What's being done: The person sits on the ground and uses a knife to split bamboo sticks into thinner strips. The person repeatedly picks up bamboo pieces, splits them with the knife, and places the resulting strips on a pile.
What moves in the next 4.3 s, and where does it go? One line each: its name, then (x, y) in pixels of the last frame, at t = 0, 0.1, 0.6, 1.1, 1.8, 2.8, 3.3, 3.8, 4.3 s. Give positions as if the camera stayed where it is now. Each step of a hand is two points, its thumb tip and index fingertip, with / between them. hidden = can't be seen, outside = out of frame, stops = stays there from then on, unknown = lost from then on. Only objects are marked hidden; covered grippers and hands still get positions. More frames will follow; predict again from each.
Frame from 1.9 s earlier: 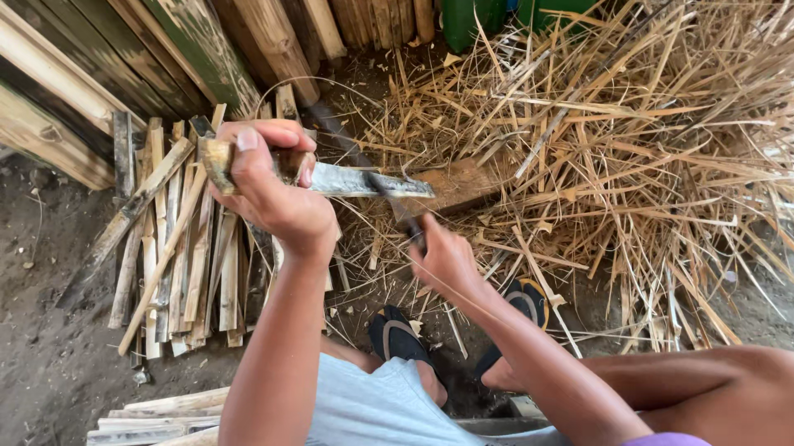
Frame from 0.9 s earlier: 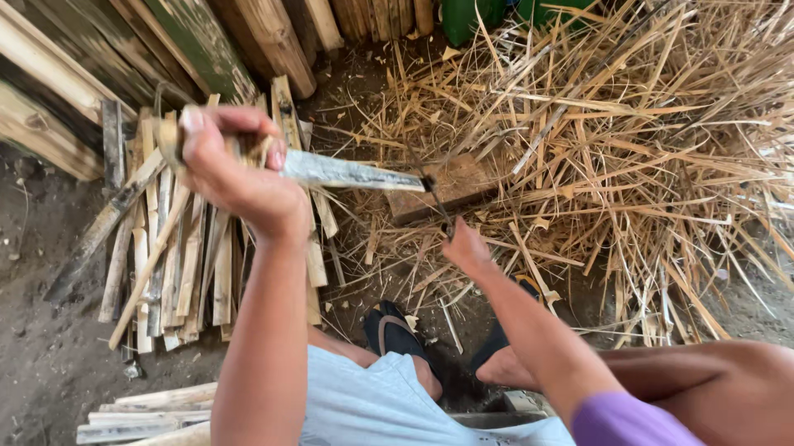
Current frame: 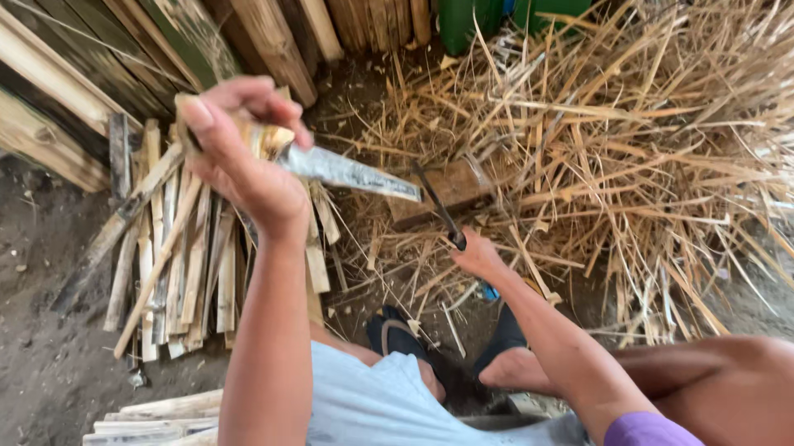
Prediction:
long dark-handled knife: (439, 207) (448, 214) (406, 191) (387, 177) (363, 185) (367, 184) (431, 205) (399, 185) (378, 182)
flat bamboo slat with gray streaks: (304, 161) (310, 162) (328, 175) (312, 175) (263, 175) (287, 178) (267, 163) (307, 132) (302, 135)
left hand: (198, 119)/(266, 103) (193, 131)/(274, 101) (218, 151)/(304, 153) (177, 156)/(263, 157) (88, 174)/(212, 163) (147, 152)/(221, 122) (107, 148)/(107, 109) (326, 119)/(267, 63) (296, 97)/(246, 71)
right hand: (458, 256)/(465, 245) (467, 258)/(469, 242) (446, 263)/(458, 253) (425, 259)/(428, 241) (412, 254)/(422, 228) (409, 255)/(418, 243) (448, 247)/(450, 236) (434, 260)/(446, 255) (423, 255)/(432, 243)

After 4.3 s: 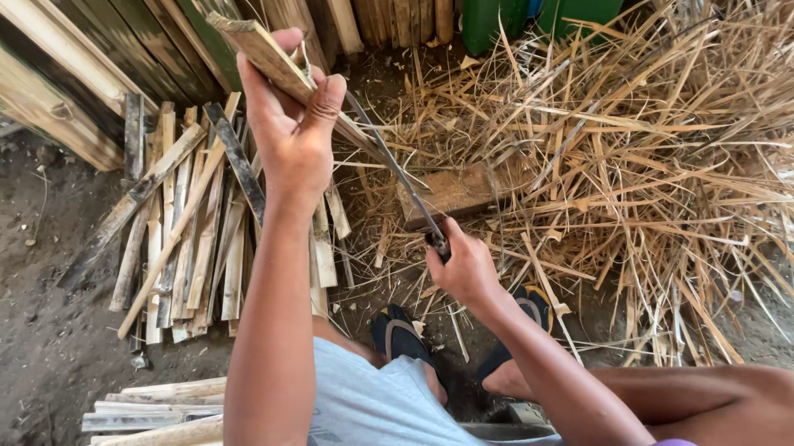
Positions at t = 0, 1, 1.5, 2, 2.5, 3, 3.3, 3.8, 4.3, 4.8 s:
long dark-handled knife: (399, 176) (408, 169) (414, 179) (443, 201) (508, 198) (459, 206) (462, 212) (463, 198) (394, 155) (418, 166)
flat bamboo slat with gray streaks: (337, 118) (335, 113) (328, 110) (353, 105) (424, 135) (364, 220) (345, 200) (358, 109) (366, 141) (343, 142)
left hand: (337, 79)/(291, 49) (328, 67)/(256, 45) (309, 50)/(241, 31) (346, 51)/(262, 30) (428, 121)/(420, 113) (391, 205)/(401, 217) (340, 136)/(362, 166) (355, 100)/(327, 69) (326, 91)/(337, 111) (285, 81)/(300, 106)
right hand: (438, 252)/(447, 241) (429, 243)/(438, 240) (440, 245)/(445, 243) (457, 251)/(467, 238) (501, 251)/(507, 248) (475, 250)/(486, 238) (476, 259)/(486, 241) (476, 251)/(488, 238) (427, 233)/(440, 220) (439, 229)/(447, 216)

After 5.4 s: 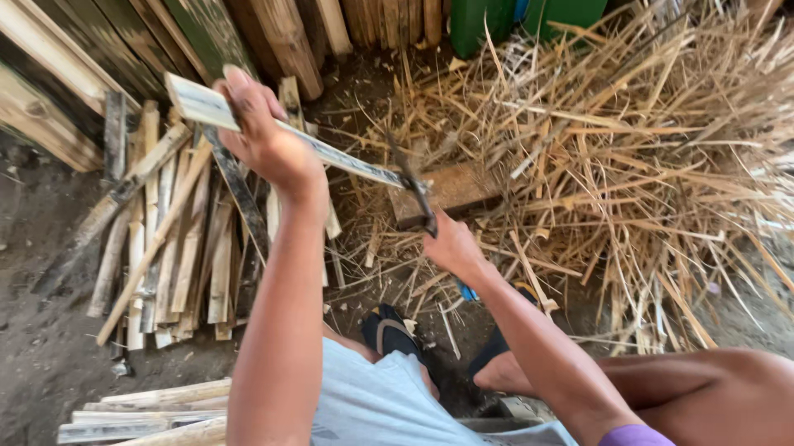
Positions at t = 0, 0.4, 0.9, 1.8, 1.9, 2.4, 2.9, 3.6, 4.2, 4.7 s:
long dark-handled knife: (412, 182) (423, 189) (420, 189) (401, 185) (397, 179) (390, 175) (416, 205) (385, 173) (443, 209) (412, 192)
flat bamboo slat with gray streaks: (304, 141) (296, 135) (306, 131) (349, 163) (340, 160) (313, 147) (309, 145) (350, 166) (306, 162) (328, 165)
left hand: (237, 79)/(264, 105) (227, 64)/(260, 95) (253, 61)/(285, 93) (296, 106)/(316, 145) (283, 99)/(308, 139) (249, 88)/(272, 128) (235, 95)/(270, 120) (301, 99)/(331, 144) (247, 102)/(274, 125) (294, 109)/(313, 151)
right hand: (427, 244)/(434, 235) (430, 236)/(443, 219) (431, 241)/(442, 232) (413, 241)/(424, 225) (411, 246)/(421, 234) (419, 245)/(425, 232) (437, 255)/(447, 238) (422, 248)/(431, 233) (449, 251)/(464, 227) (433, 259)/(444, 248)

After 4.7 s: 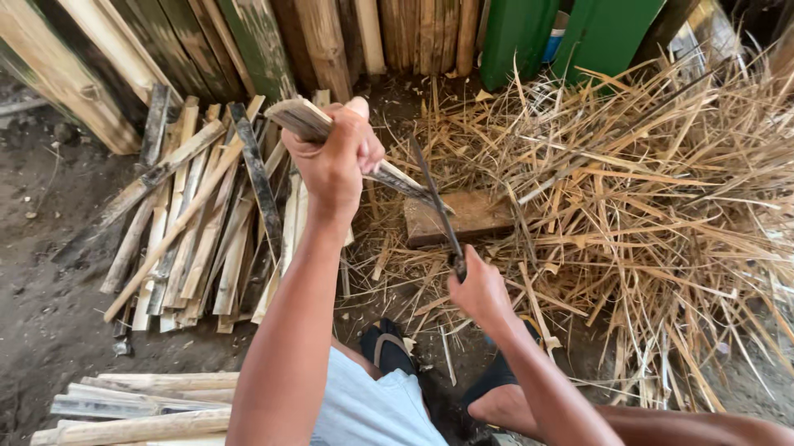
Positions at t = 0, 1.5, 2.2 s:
flat bamboo slat with gray streaks: (372, 164) (408, 125) (384, 120)
left hand: (351, 107)/(360, 149) (426, 88)/(388, 58) (376, 50)/(356, 53)
right hand: (450, 271)/(461, 263) (457, 261)/(464, 256) (471, 269)/(481, 257)

